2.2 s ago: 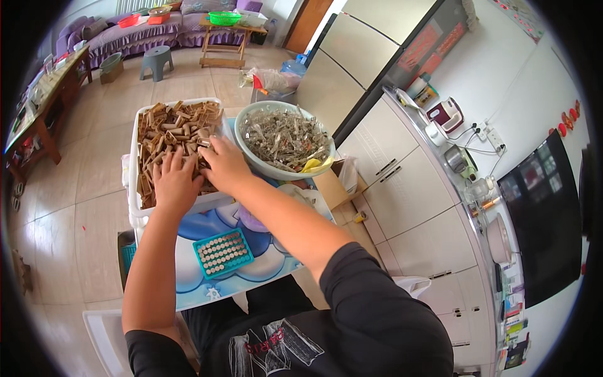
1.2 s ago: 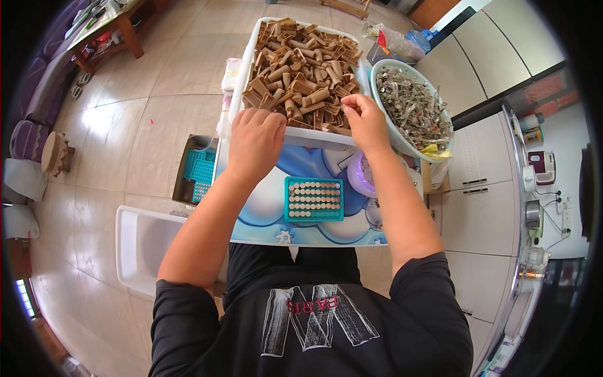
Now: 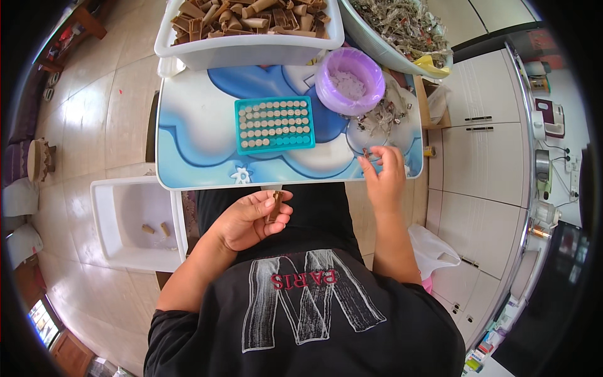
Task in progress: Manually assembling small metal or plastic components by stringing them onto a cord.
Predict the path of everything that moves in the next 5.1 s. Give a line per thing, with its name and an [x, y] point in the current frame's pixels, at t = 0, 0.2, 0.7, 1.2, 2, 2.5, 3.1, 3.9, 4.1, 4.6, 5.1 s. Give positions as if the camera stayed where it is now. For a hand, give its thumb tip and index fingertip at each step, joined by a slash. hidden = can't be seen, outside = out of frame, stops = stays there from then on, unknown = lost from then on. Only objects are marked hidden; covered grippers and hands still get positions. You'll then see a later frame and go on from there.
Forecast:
brown cork-shaped battery housing: [275, 205] [278, 205] [272, 194] [287, 209] [277, 191] [270, 185] [269, 185] [270, 186] [268, 184] [265, 184] [262, 183]
bundled silver wire with small circuit board: [371, 155] [396, 159] [404, 145] [356, 255] [284, 161] [285, 205] [283, 207] [285, 206] [283, 203] [271, 208] [261, 212]
left hand: [270, 197]/[287, 194] [275, 198]/[289, 193] [272, 199]/[280, 189] [294, 224]/[299, 205] [282, 199]/[279, 175] [263, 177]/[278, 164] [258, 177]/[276, 162] [260, 179]/[277, 163] [260, 175]/[274, 163] [257, 174]/[270, 165] [254, 171]/[267, 165]
right hand: [361, 159]/[369, 155] [380, 150]/[386, 146] [418, 138]/[417, 134] [319, 208]/[309, 201] [295, 159]/[298, 155] [281, 168]/[284, 164] [277, 170]/[282, 165] [277, 173]/[281, 168] [277, 173]/[279, 169] [277, 183]/[276, 174] [331, 193]/[330, 191]

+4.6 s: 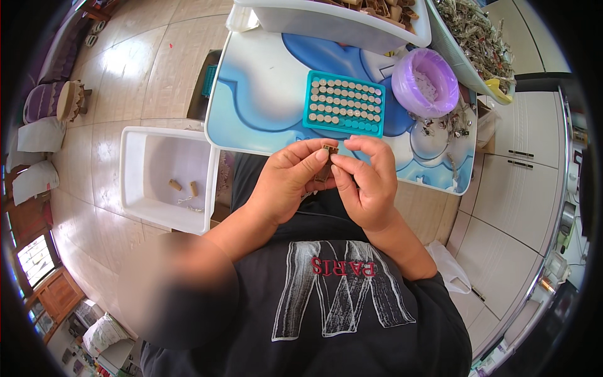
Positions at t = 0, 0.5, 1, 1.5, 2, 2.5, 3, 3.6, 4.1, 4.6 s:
brown cork-shaped battery housing: [326, 162] [322, 161] [328, 158] [327, 158] [327, 157] [326, 152] [323, 147] stops
bundled silver wire with small circuit board: [326, 189] [313, 191] [313, 192] [318, 194] [312, 192] [310, 189] [317, 192] [313, 198] stops
left hand: [320, 150]/[334, 144] [317, 147]/[330, 143] [322, 143]/[334, 141] [319, 141]/[334, 139] [321, 144]/[333, 141] [322, 142]/[335, 136] [317, 134]/[325, 127] stops
right hand: [339, 164]/[342, 155] [401, 188]/[398, 185] [423, 178]/[434, 167] [380, 134]/[385, 135] [340, 168]/[337, 156] [342, 154]/[353, 151] [335, 169]/[341, 166] [328, 170]/[325, 160] [332, 170]/[327, 155] [324, 170]/[326, 158]

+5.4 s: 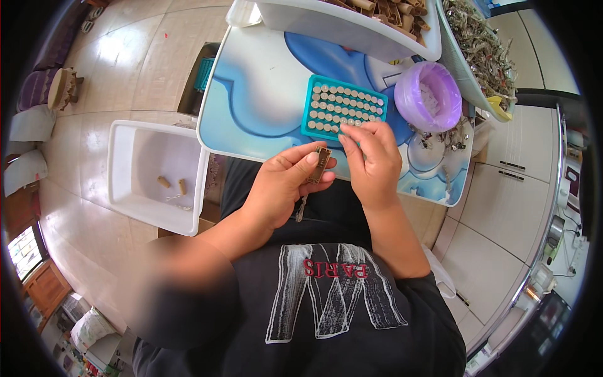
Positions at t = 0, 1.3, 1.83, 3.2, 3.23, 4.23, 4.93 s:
brown cork-shaped battery housing: [319, 165] hidden [316, 150] [311, 147] [310, 148] [324, 149] [332, 146]
bundled silver wire with small circuit board: [301, 209] hidden [309, 196] [304, 197] [303, 199] [315, 201] [316, 184]
silver button battery: [342, 130] hidden [320, 141] hidden hidden hidden hidden
right hand: [345, 138]/[347, 130] [334, 133]/[338, 127] [327, 142]/[331, 136] [322, 146]/[323, 138] [324, 147]/[325, 139] [358, 172]/[347, 167] [361, 185]/[341, 186]

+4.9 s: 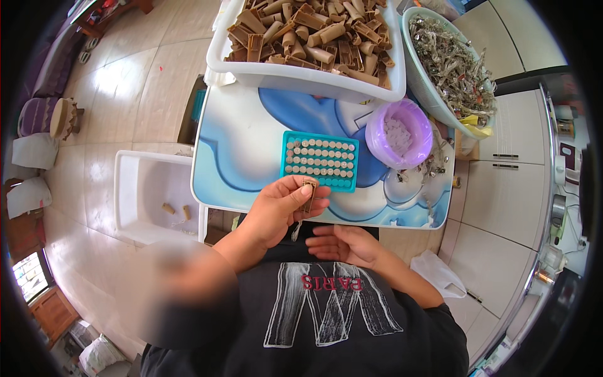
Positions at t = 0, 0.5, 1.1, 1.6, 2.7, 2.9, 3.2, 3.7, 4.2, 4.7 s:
brown cork-shaped battery housing: [308, 196] [302, 184] [304, 187] [320, 180] [312, 190] [312, 192] [311, 187] [303, 190] [305, 190] [313, 195]
brown half-round plastic cover: hidden [369, 49] [336, 106] [328, 179] [359, 184] hidden hidden hidden hidden hidden
left hand: [307, 184]/[315, 184] [300, 171]/[311, 169] [300, 173]/[313, 164] [314, 165]/[330, 159] [308, 175]/[321, 168] [305, 180]/[319, 170] [312, 192]/[317, 171] [303, 193]/[305, 170] [302, 195]/[301, 186] [298, 209]/[292, 200]
right hand: [340, 222]/[324, 224] [345, 54]/[365, 36] [328, 135]/[342, 77] [324, 201]/[332, 157] [360, 199]/[368, 172] [330, 193]/[332, 179] [321, 193]/[324, 186] [332, 184]/[337, 179] [313, 191]/[316, 186] [322, 175]/[310, 184]

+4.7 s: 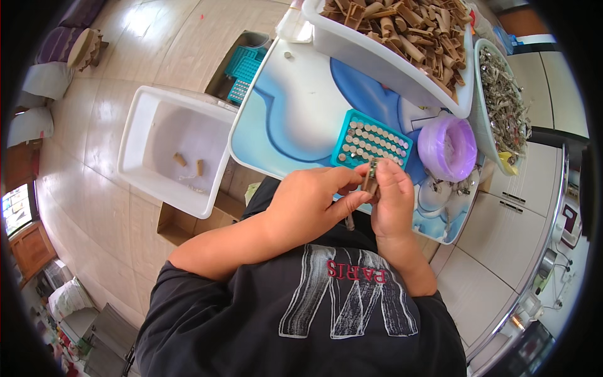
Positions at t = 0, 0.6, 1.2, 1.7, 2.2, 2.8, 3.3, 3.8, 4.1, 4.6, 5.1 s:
brown cork-shaped battery housing: [370, 179] [380, 187] [379, 190] [379, 193] [364, 186] [358, 188] [341, 185] [338, 178] [341, 178] [333, 176] [342, 177]
bundled silver wire with small circuit board: [350, 221] [346, 206] [350, 209] [354, 211] [334, 204] [344, 226] [325, 226] [324, 222] [326, 222] [321, 221] [330, 220]
silver button battery: hidden hidden hidden hidden hidden hidden [360, 150] [349, 167] [344, 172] [336, 169] [345, 171]
silver button battery: hidden hidden hidden hidden hidden hidden hidden hidden hidden [342, 155] [350, 169]
left hand: [353, 190]/[350, 179] [157, 130]/[151, 122] [164, 110]/[162, 108] [287, 66]/[292, 59] [315, 113]/[329, 100] [352, 177]/[365, 172] [337, 177]/[348, 170] [334, 170]/[347, 165] [334, 171]/[348, 165] [328, 168]/[341, 164] [338, 169]/[352, 166]

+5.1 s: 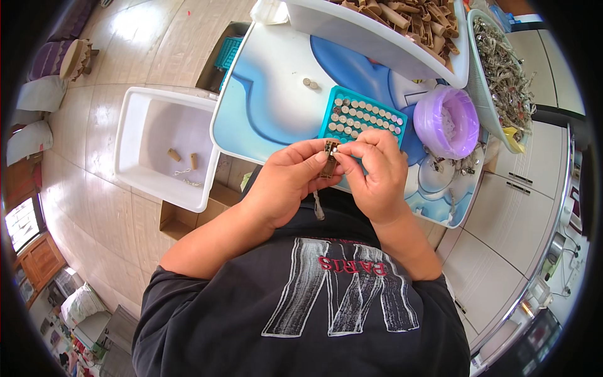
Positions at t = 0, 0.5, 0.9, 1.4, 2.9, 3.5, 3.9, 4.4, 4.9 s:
brown cork-shaped battery housing: [329, 159] [326, 169] [325, 170] [318, 166] [339, 177] [346, 162] [340, 168] [354, 172] [354, 171]
bundled silver wire with small circuit board: [318, 207] [315, 214] [318, 214] [316, 213] [328, 211] [340, 216] [327, 210] [337, 214] [333, 212]
brown half-round plastic cover: [403, 158] [403, 158] [403, 158] [403, 158] [403, 158] [403, 158] [403, 158] [406, 168] [395, 170]
left hand: [323, 151]/[339, 147] [326, 160]/[342, 157] [328, 172]/[340, 167] [320, 170]/[331, 162] [339, 151]/[360, 158] [341, 148]/[357, 152] [340, 143]/[355, 146] [356, 147]/[368, 151] [352, 143]/[370, 151]
right hand: [341, 152]/[349, 149] [340, 178]/[341, 164] [365, 163]/[369, 150] [347, 104]/[349, 98] [355, 167]/[360, 163] [367, 180]/[375, 154] [393, 175]/[416, 151] [396, 180]/[417, 154] [385, 184]/[413, 153]

